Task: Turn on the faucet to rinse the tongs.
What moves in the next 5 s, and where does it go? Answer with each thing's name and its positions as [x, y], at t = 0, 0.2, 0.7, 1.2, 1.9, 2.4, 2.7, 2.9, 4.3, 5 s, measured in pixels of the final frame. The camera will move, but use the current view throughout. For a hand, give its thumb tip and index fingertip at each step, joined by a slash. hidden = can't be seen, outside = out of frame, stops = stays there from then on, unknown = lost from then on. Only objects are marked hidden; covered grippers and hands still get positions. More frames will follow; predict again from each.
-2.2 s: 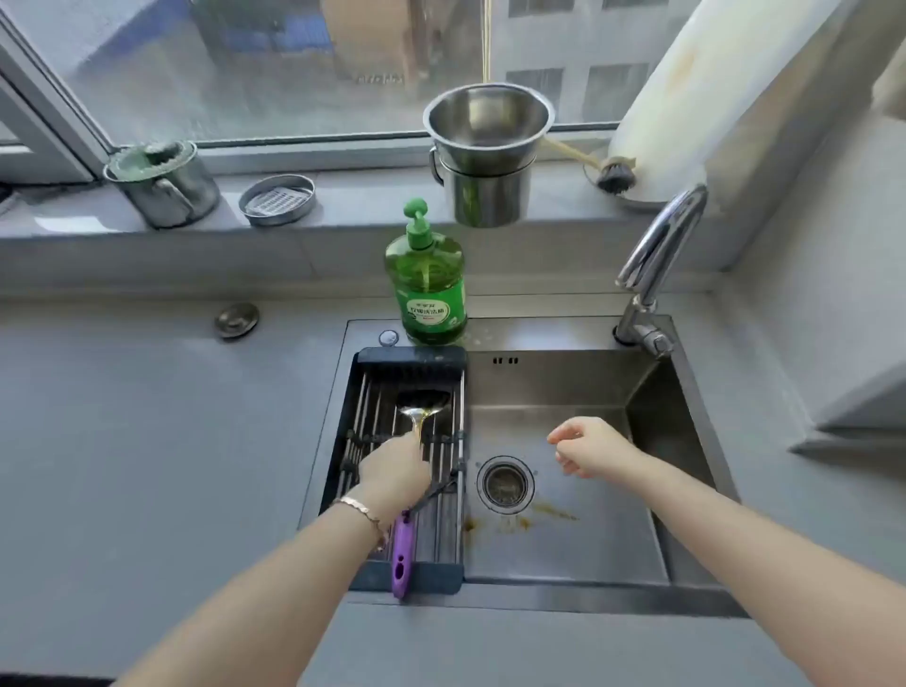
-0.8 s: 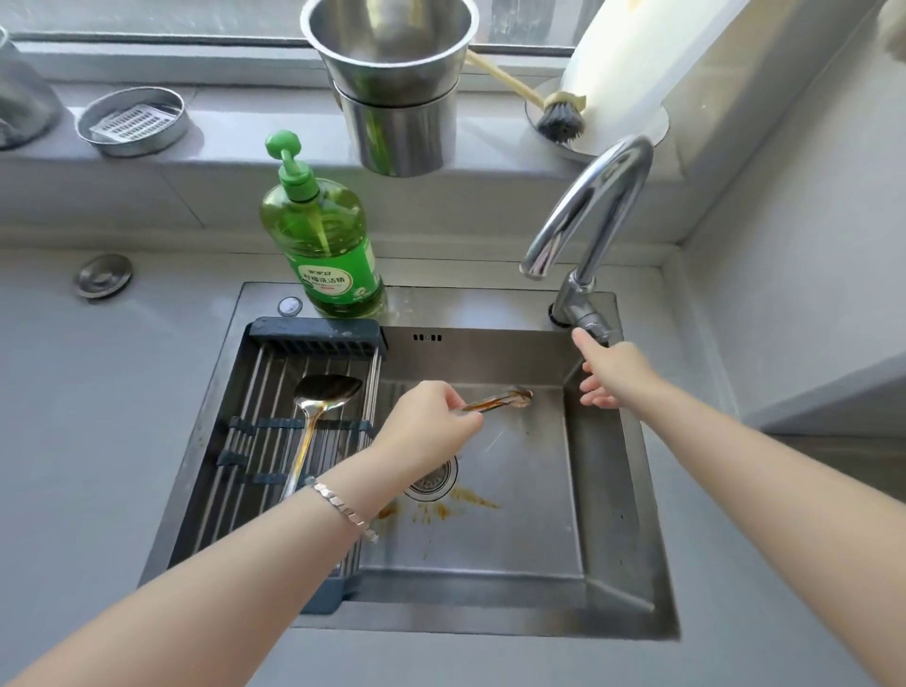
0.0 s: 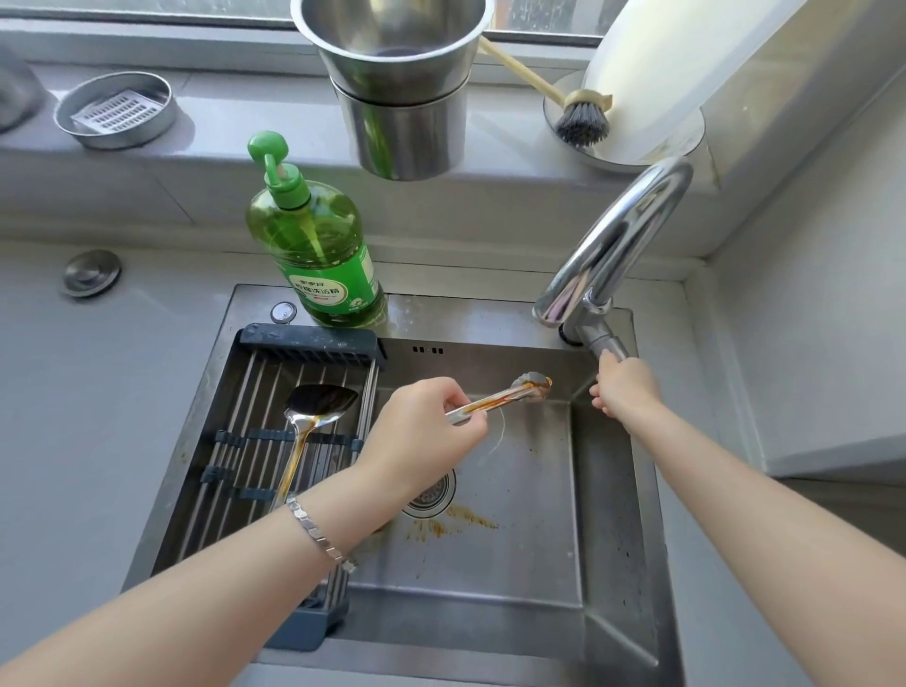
metal tongs: [484, 405] [469, 410] [448, 448] [394, 476] [481, 453] [459, 439] [427, 462] [422, 474] [445, 481] [452, 468]
left hand: [480, 405]/[471, 415] [474, 406]/[465, 415] [450, 434]/[437, 448] [421, 451]/[412, 463] [516, 399]/[515, 450] [471, 392]/[443, 464] [443, 417]/[420, 479] [445, 460]/[431, 450] [427, 504]/[451, 508] [480, 442]/[473, 485]
right hand: [611, 351]/[596, 383] [609, 354]/[596, 386] [495, 369]/[490, 382] [472, 365]/[458, 383] [521, 364]/[510, 382] [468, 371]/[472, 385] [480, 359]/[458, 391] [479, 371]/[477, 393] [454, 401]/[459, 415] [477, 380]/[457, 413]

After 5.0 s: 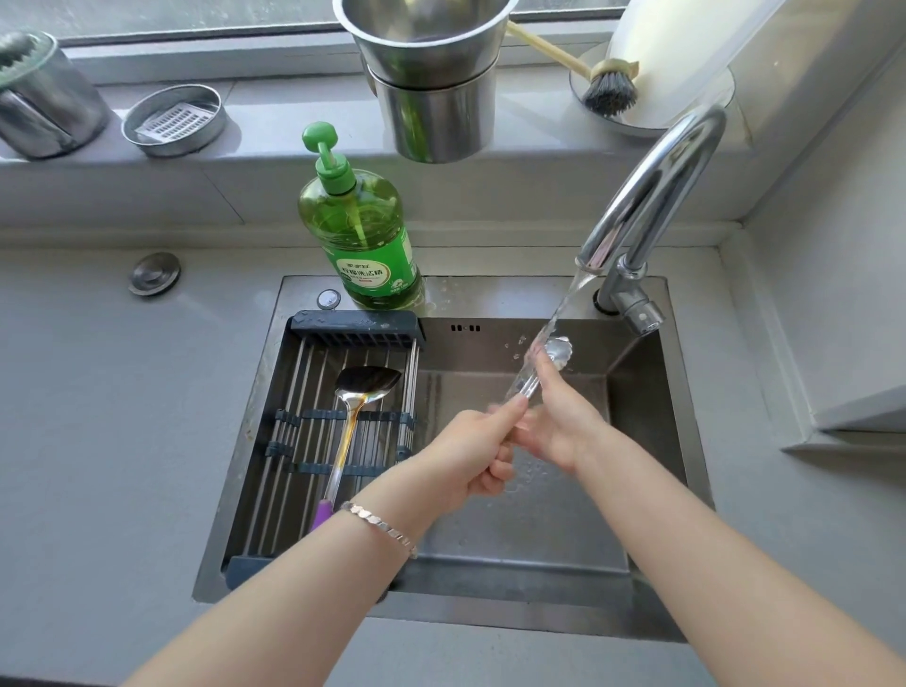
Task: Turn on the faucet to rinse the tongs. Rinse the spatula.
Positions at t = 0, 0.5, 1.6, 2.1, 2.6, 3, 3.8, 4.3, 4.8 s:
metal tongs: [520, 391] [516, 350] [494, 393] [567, 478] [566, 474] [556, 534] stops
metal spatula with purple handle: [335, 476] [335, 476] [335, 476] [335, 476] [335, 476] [339, 461] [393, 487] [406, 498] [437, 472]
left hand: [528, 397]/[525, 436] [513, 353]/[503, 409] [478, 378]/[486, 426] [452, 451]/[458, 456] [434, 447]/[444, 452] [361, 472]/[335, 448] [410, 474]/[405, 478] [429, 478]/[422, 490] [462, 447]/[452, 459]
right hand: [521, 343]/[503, 377] [521, 313]/[506, 337] [499, 362]/[490, 368] [529, 447]/[602, 459] [591, 467]/[593, 469] [566, 473]/[557, 463] [455, 468]/[476, 389] [474, 442]/[484, 368] [502, 408]/[501, 389]

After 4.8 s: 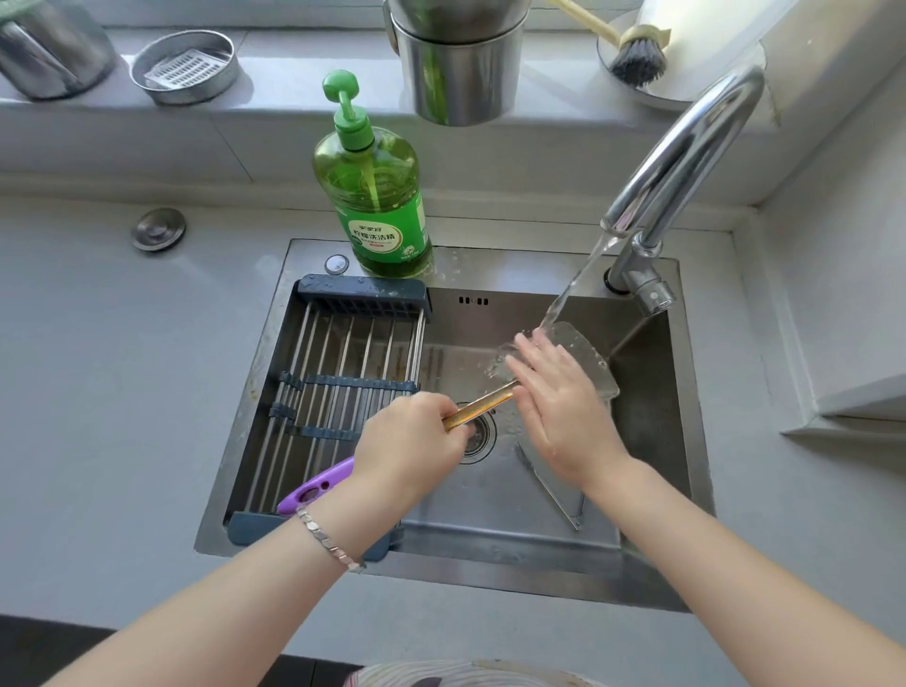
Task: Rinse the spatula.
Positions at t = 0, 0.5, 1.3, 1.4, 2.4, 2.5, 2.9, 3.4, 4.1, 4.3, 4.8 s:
metal spatula with purple handle: [459, 418] [500, 390] [496, 414] [490, 412] [470, 362] [474, 366] [474, 381] [432, 408] [411, 410] [412, 409] [394, 391]
left hand: [470, 411]/[459, 424] [494, 387]/[493, 397] [492, 438]/[489, 427] [488, 437]/[489, 417] [419, 402]/[409, 406] [422, 406]/[414, 408] [431, 412]/[415, 413] [444, 401]/[395, 411] [403, 445]/[368, 421] [427, 406]/[383, 406] [383, 429]/[342, 424]
right hand: [513, 374]/[511, 357] [539, 410]/[500, 384] [549, 354]/[539, 368] [548, 359]/[538, 369] [499, 344]/[499, 342] [469, 368]/[471, 362] [523, 357]/[517, 354] [542, 412]/[524, 412] [526, 413]/[523, 350] [507, 424]/[508, 364] [494, 389]/[492, 319]

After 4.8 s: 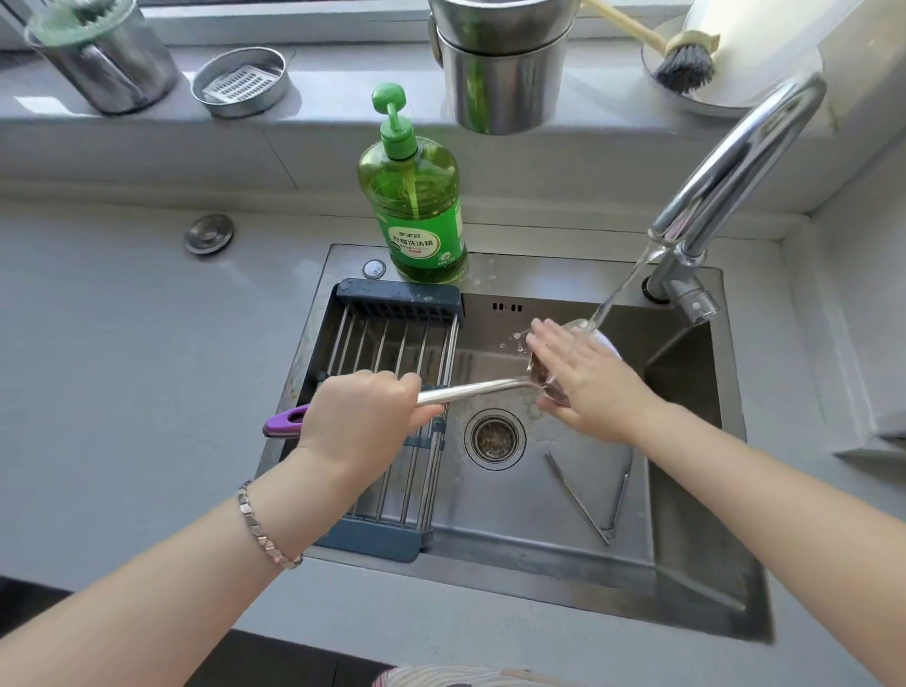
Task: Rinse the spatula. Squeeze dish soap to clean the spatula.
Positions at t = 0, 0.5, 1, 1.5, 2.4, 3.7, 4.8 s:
metal spatula with purple handle: [446, 395] [533, 386] [645, 364] [586, 392] [520, 398] [371, 317] [361, 335]
left hand: [420, 432]/[382, 425] [529, 395]/[495, 403] [601, 392]/[549, 399] [525, 401]/[499, 382] [515, 394]/[472, 399] [382, 312]/[377, 336] [404, 311]/[368, 349]
right hand: [529, 396]/[528, 326] [620, 350]/[590, 351] [683, 317]/[672, 361] [627, 359]/[615, 389] [648, 321]/[664, 302] [383, 101]/[389, 169] [428, 114]/[395, 143]

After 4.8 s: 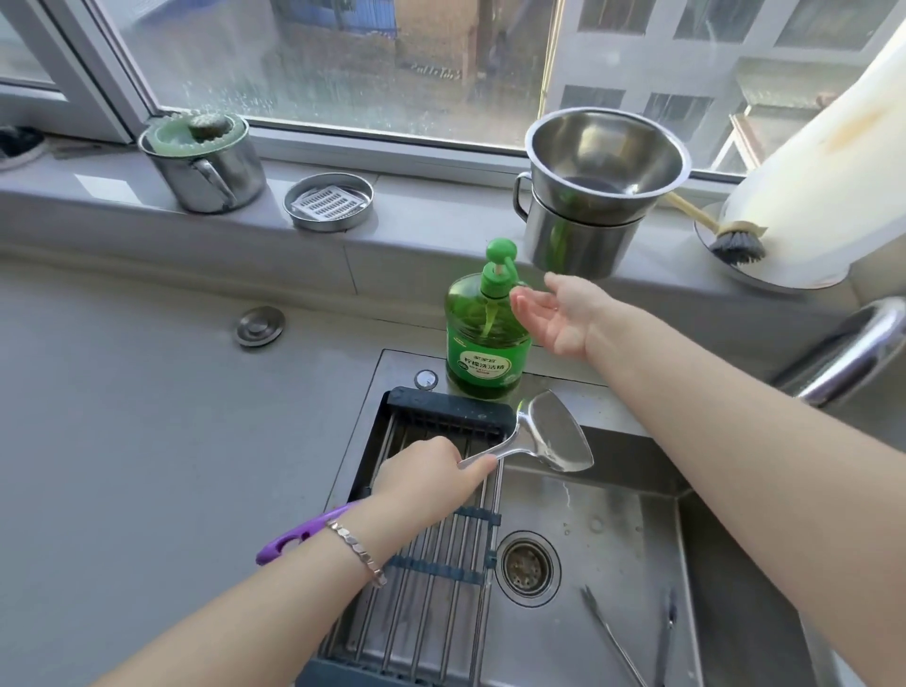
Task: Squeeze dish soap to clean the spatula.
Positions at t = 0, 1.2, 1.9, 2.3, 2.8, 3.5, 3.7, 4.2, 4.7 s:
metal spatula with purple handle: [450, 470] [622, 653] [643, 651] [646, 637] [664, 638] [654, 623] [655, 637] [701, 663] [708, 645]
left hand: [498, 450]/[455, 486] [701, 655]/[609, 682] [708, 645]/[622, 682] [687, 617]/[624, 679] [700, 616]/[638, 681] [633, 653]/[647, 670] [632, 667]/outside outside outside
right hand: [540, 271]/[512, 295] outside/[750, 538] outside/[752, 524] outside/[708, 563] outside/[733, 568] [720, 656]/[696, 557] outside/[653, 630] [773, 581]/[767, 591] [761, 591]/[776, 590]

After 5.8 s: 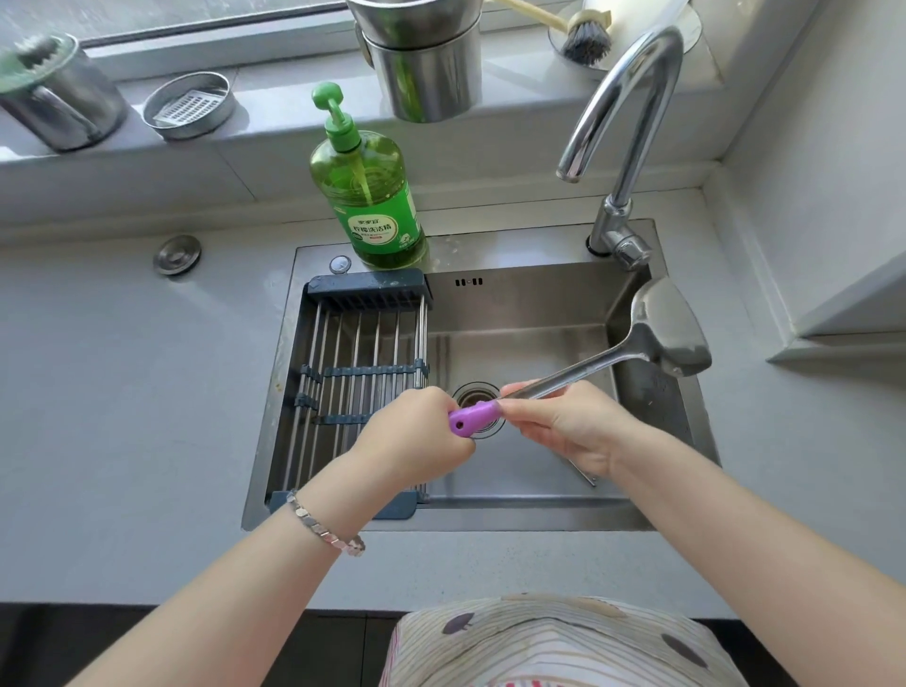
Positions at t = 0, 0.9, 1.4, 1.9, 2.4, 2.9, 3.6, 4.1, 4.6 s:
metal spatula with purple handle: [538, 390] [531, 407] [535, 443] [539, 445] [520, 456] [537, 445] [529, 441] [514, 450] [500, 438]
left hand: [457, 439]/[446, 446] [471, 465]/[448, 459] [461, 485]/[439, 470] [468, 490]/[449, 474] [452, 498]/[431, 480] [467, 494]/[446, 476] [458, 487]/[443, 474] [435, 489]/[419, 476] [431, 495]/[415, 482]
right hand: [490, 408]/[498, 397] [527, 421]/[495, 419] [553, 443]/[497, 450] [564, 433]/[488, 437] [566, 458]/[521, 463] [557, 449]/[506, 454] [559, 448]/[491, 454] [594, 442]/[576, 443] [602, 429]/[567, 377]

